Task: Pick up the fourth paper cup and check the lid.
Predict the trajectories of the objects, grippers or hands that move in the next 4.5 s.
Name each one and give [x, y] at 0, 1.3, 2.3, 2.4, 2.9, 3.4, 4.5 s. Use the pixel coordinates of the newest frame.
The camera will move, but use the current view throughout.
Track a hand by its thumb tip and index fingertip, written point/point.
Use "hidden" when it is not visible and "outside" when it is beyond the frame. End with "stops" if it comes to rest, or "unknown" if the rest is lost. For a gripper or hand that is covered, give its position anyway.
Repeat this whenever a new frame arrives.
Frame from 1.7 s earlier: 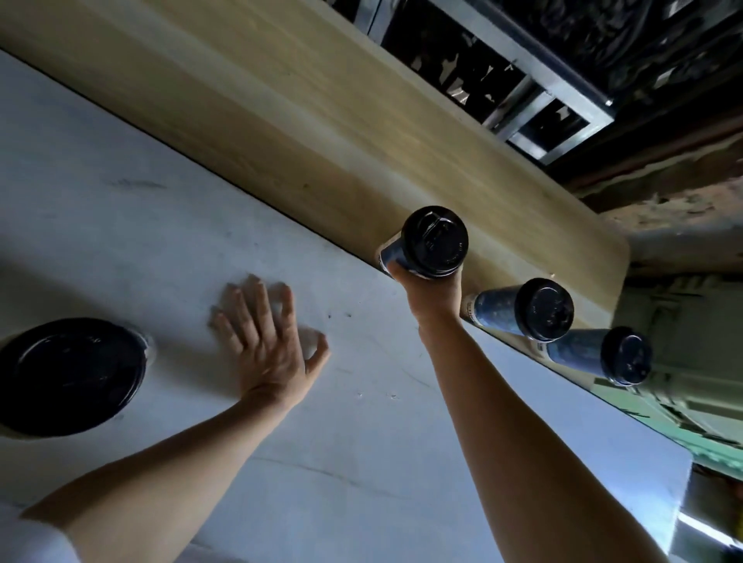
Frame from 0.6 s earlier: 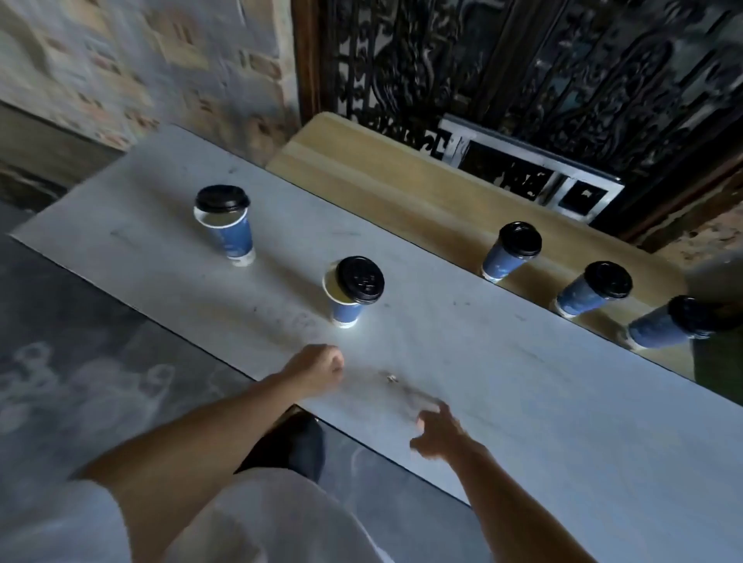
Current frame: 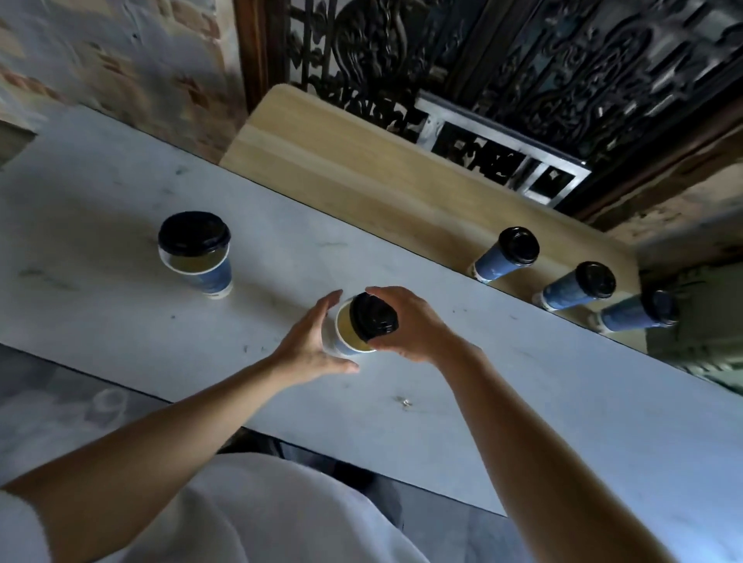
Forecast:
left hand: [359, 370]/[341, 293] [346, 304]/[357, 313] [340, 302]/[356, 306] [338, 304]/[353, 307] [347, 300]/[350, 315] [355, 298]/[371, 301] [353, 299]/[368, 303]
right hand: [370, 341]/[369, 287] [392, 333]/[380, 331] [396, 328]/[377, 327] [396, 329]/[380, 328] [401, 332]/[382, 326] [398, 333]/[381, 326] [397, 339]/[379, 331]

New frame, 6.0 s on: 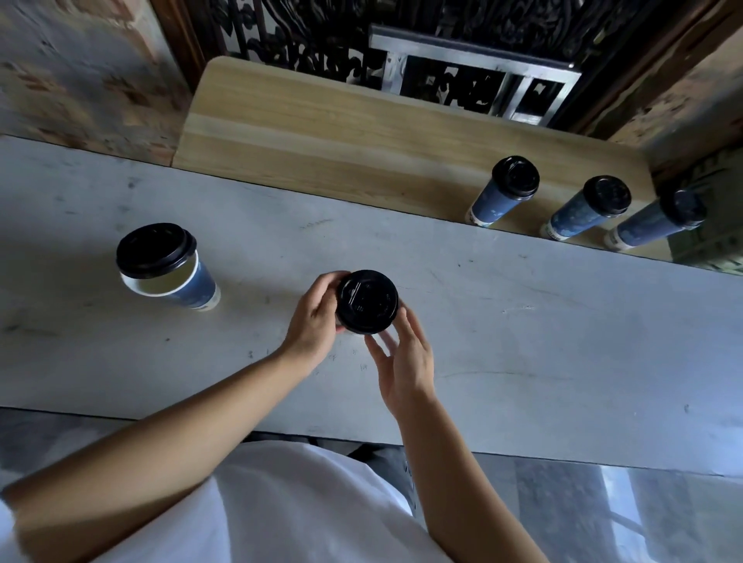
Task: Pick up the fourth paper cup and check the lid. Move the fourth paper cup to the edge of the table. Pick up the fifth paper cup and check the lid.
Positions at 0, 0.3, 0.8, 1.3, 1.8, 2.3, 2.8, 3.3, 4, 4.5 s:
blue paper cup with black lid: [366, 302] [359, 303] [360, 299] [379, 278] [427, 176] [421, 137] [425, 128] [379, 128] [389, 163] [388, 165]
left hand: [332, 287]/[353, 278] [334, 272]/[338, 286] [333, 272]/[346, 278] [330, 263]/[351, 269] [370, 281]/[321, 272] [372, 278]/[323, 269] [372, 274]/[324, 269] [371, 275]/[323, 268] stops
right hand: [393, 306]/[381, 294] [394, 295]/[372, 291] [393, 295]/[375, 286] [370, 306]/[377, 260] [438, 203]/[425, 165] [434, 151]/[396, 137] [434, 139]/[406, 129] [376, 161]/[378, 113] [382, 198]/[391, 159] [411, 226]/[416, 192]

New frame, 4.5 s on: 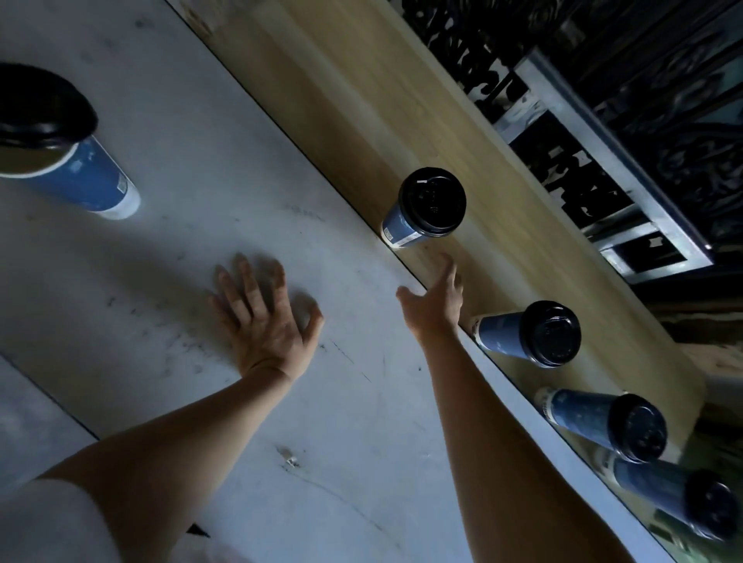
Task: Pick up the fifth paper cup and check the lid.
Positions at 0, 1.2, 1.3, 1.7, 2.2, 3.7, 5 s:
blue paper cup with black lid: [60, 143] [60, 143] [60, 143] [52, 140] [46, 151] [78, 155] [67, 169]
left hand: [313, 312]/[274, 267] [18, 218]/outside [22, 211]/outside [56, 200]/[28, 87] [52, 200]/[39, 118] outside/[35, 108] outside/[21, 115]
right hand: [400, 290]/[436, 259] [11, 86]/[69, 55] outside/[35, 25] outside/[13, 63] outside [96, 146]/[76, 130] [97, 155]/[77, 142]

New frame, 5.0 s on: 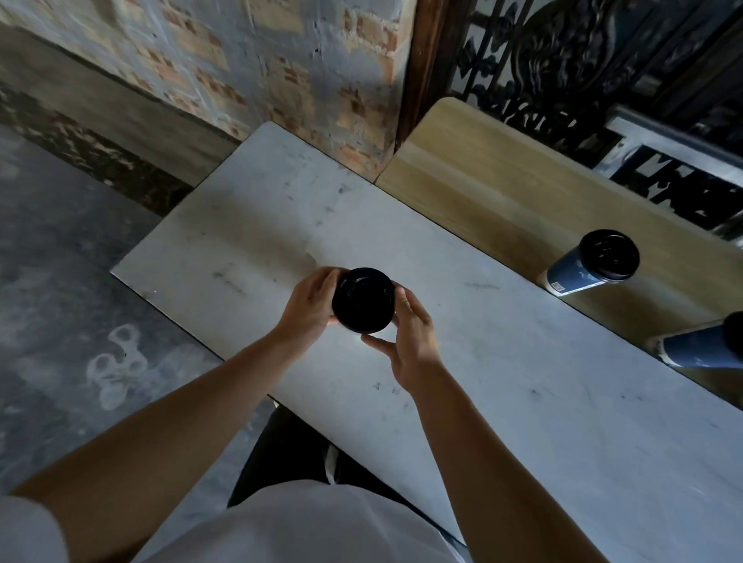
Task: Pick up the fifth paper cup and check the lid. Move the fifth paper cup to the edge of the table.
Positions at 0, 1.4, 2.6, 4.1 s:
blue paper cup with black lid: [363, 301] [364, 292] [465, 224] [493, 161]
left hand: [339, 273]/[354, 277] [333, 269]/[340, 281] [382, 283]/[363, 252] [380, 280]/[365, 253]
right hand: [397, 289]/[379, 284] [400, 280]/[385, 274] [452, 242]/[446, 197] [484, 177]/[477, 148]

